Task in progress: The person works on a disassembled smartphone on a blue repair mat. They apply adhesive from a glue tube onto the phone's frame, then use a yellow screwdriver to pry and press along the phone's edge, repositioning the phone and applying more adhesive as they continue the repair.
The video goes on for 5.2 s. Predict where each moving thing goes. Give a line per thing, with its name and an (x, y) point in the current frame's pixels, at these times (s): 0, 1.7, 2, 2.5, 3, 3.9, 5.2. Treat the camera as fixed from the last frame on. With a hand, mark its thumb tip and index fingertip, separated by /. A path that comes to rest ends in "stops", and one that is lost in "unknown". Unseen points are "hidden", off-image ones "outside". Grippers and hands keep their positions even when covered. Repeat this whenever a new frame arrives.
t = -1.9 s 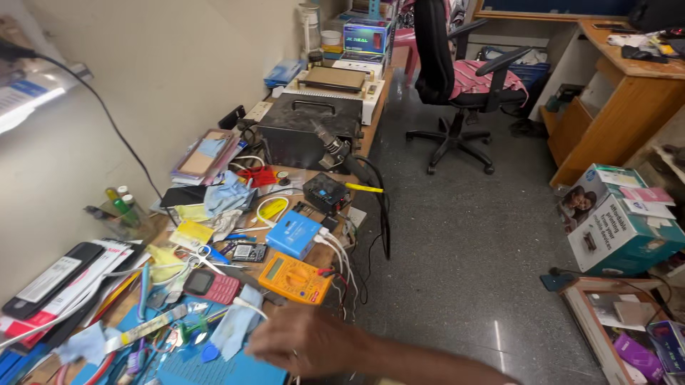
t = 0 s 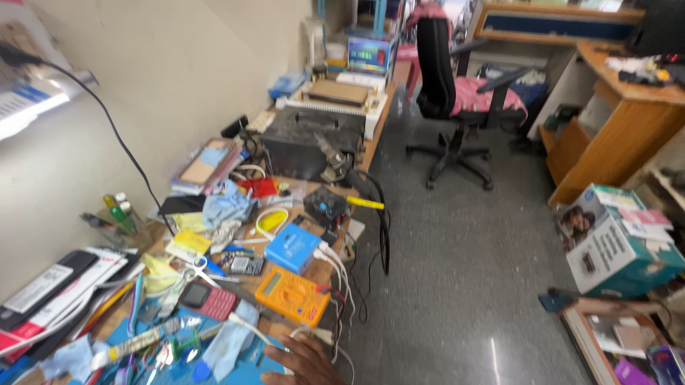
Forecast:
knotted white charging cable: (300, 337) (318, 346) (311, 360) stops
right hand: (264, 372)/(252, 358) (342, 371)/(347, 335) (510, 268)/(467, 197) (314, 260)/(321, 227) (290, 275)/(292, 231) (297, 316)/(299, 275) (137, 325)/(127, 312)

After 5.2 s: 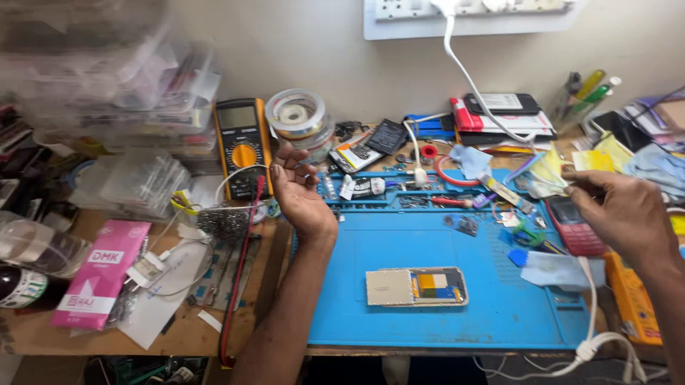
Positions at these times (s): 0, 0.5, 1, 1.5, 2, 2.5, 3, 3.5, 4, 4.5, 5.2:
disassembled phone: (416, 288) (416, 288) (416, 288) (416, 288) (416, 288) (416, 288) (423, 293) (429, 295) stops
glue syringe with green plunger: (541, 243) (541, 243) (541, 243) (541, 243) (527, 240) (629, 239) (540, 284) (490, 302) (478, 296) stops
left hand: (269, 163)/(283, 142) (152, 183)/(178, 145) (399, 271)/(397, 233) (379, 261)/(388, 232) (378, 249)/(392, 223) (403, 248)/(402, 223) (401, 326)/(415, 293) (408, 326)/(415, 286) (406, 323)/(414, 284) stops
right hand: (563, 186)/(564, 171) (449, 189)/(444, 173) (430, 192)/(426, 176) (561, 178)/(559, 159) (527, 253)/(525, 216) (657, 243)/(659, 233) (547, 299)/(588, 277) (470, 310)/(536, 304) (456, 302)/(508, 293) stops

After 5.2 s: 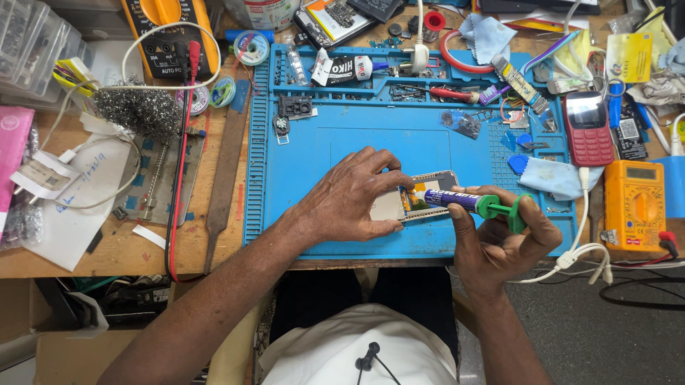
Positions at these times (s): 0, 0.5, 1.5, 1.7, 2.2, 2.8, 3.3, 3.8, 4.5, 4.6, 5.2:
disassembled phone: (409, 198) (411, 199) (415, 200) (416, 198) (417, 196) (416, 196) (417, 197) (419, 207) (414, 216) stops
glue syringe with green plunger: (462, 200) (466, 204) (471, 206) (472, 206) (472, 206) (473, 208) (482, 210) (574, 200) (542, 196) stops
left hand: (395, 227)/(407, 186) (397, 228)/(409, 187) (400, 229)/(411, 189) (401, 228)/(413, 187) (402, 226)/(414, 185) (402, 226)/(414, 185) (401, 227)/(415, 186) (404, 240)/(415, 184) (407, 248)/(413, 195) (408, 249)/(413, 196) (417, 202)/(415, 188)
right hand: (452, 210)/(521, 202) (455, 213)/(524, 205) (462, 215)/(533, 211) (463, 215)/(534, 211) (465, 216)/(536, 212) (466, 217)/(537, 215) (480, 216)/(550, 221) (578, 188)/(682, 151) (443, 234)/(425, 210) stops

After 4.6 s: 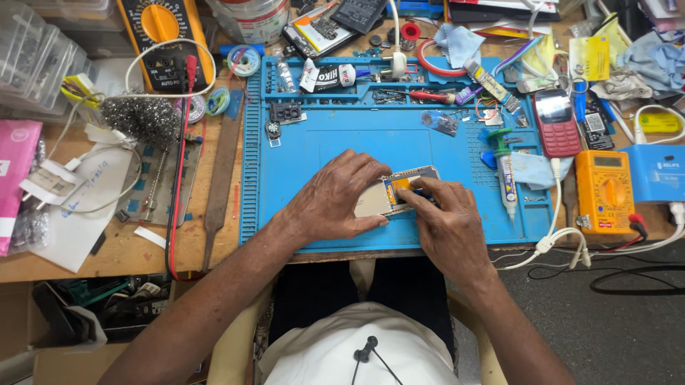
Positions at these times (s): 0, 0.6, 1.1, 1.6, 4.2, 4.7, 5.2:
disassembled phone: (390, 194) (390, 199) (388, 194) (388, 196) (404, 195) stops
yellow screwdriver-like soldering iron: hidden hidden hidden hidden outside (504, 261) (489, 210)
left hand: (384, 224)/(386, 175) (394, 185)/(391, 173) (391, 183)/(389, 172) (392, 186)/(391, 174) (337, 201)/(333, 166) (347, 204)/(338, 169) (249, 108)/(249, 97)
right hand: (418, 211)/(400, 189) (422, 214)/(402, 192) (417, 210)/(401, 189) (415, 213)/(399, 195) outside (495, 262)/(509, 255) (480, 218)/(487, 204)

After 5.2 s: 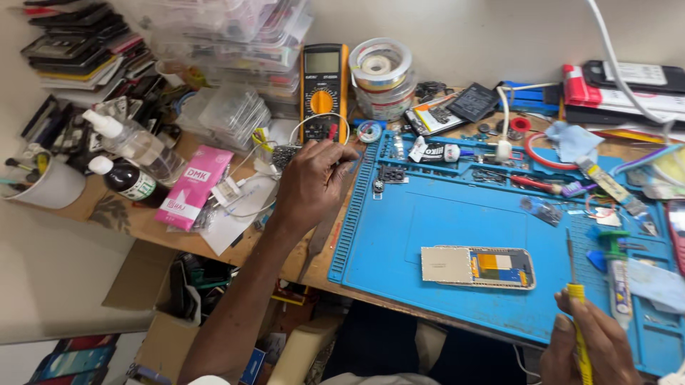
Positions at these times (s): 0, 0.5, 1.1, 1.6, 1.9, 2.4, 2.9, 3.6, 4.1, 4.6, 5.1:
yellow screwdriver-like soldering iron: (579, 315) (579, 281) (572, 325) (616, 331) (639, 347) (635, 342) (643, 344) (575, 227) (544, 241) (562, 240) (508, 235)
card strip wound with solder wire: (611, 185) (611, 185) (611, 185) (611, 185) (611, 185) (642, 199) (612, 188) (499, 194) (489, 199) (460, 174) (463, 188)
left hand: (351, 164)/(353, 156) (259, 141)/(255, 136) (328, 166)/(331, 156) (474, 199)/(481, 189) (583, 220)/(600, 211) (650, 184)/(673, 179) (616, 187)/(620, 179) (499, 198)/(503, 186) (484, 225)/(487, 188) (487, 191)/(492, 152) unknown
right hand: (566, 322)/(577, 308) (561, 287)/(569, 274) (559, 317)/(569, 305) (580, 338)/(600, 316) (588, 348)/(623, 334) (583, 343)/(618, 328) (592, 347)/(624, 331) (524, 236)/(563, 205) (507, 225)/(532, 198) (537, 248)/(548, 227) (489, 266)/(498, 239)

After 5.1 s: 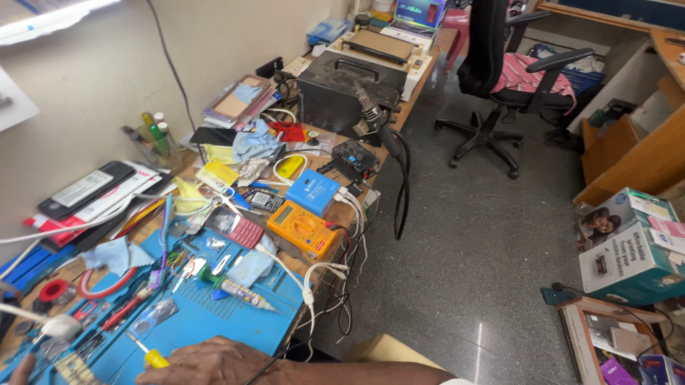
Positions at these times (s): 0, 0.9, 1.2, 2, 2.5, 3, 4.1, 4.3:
disassembled phone: outside outside outside outside outside outside (193, 384) (194, 384)
yellow screwdriver-like soldering iron: (155, 359) (205, 338) (203, 340) (201, 344) (274, 278) (299, 315) (251, 381) (243, 384)
card strip wound with solder wire: (92, 371) (123, 384) (120, 383) (119, 384) (118, 377) (93, 377) stops
right hand: outside/(152, 373) (199, 349)/(183, 335) (195, 351)/(180, 340) (195, 353)/(178, 342) (269, 282)/(259, 271) (294, 317)/(285, 305) outside/(231, 377) outside/(222, 384)

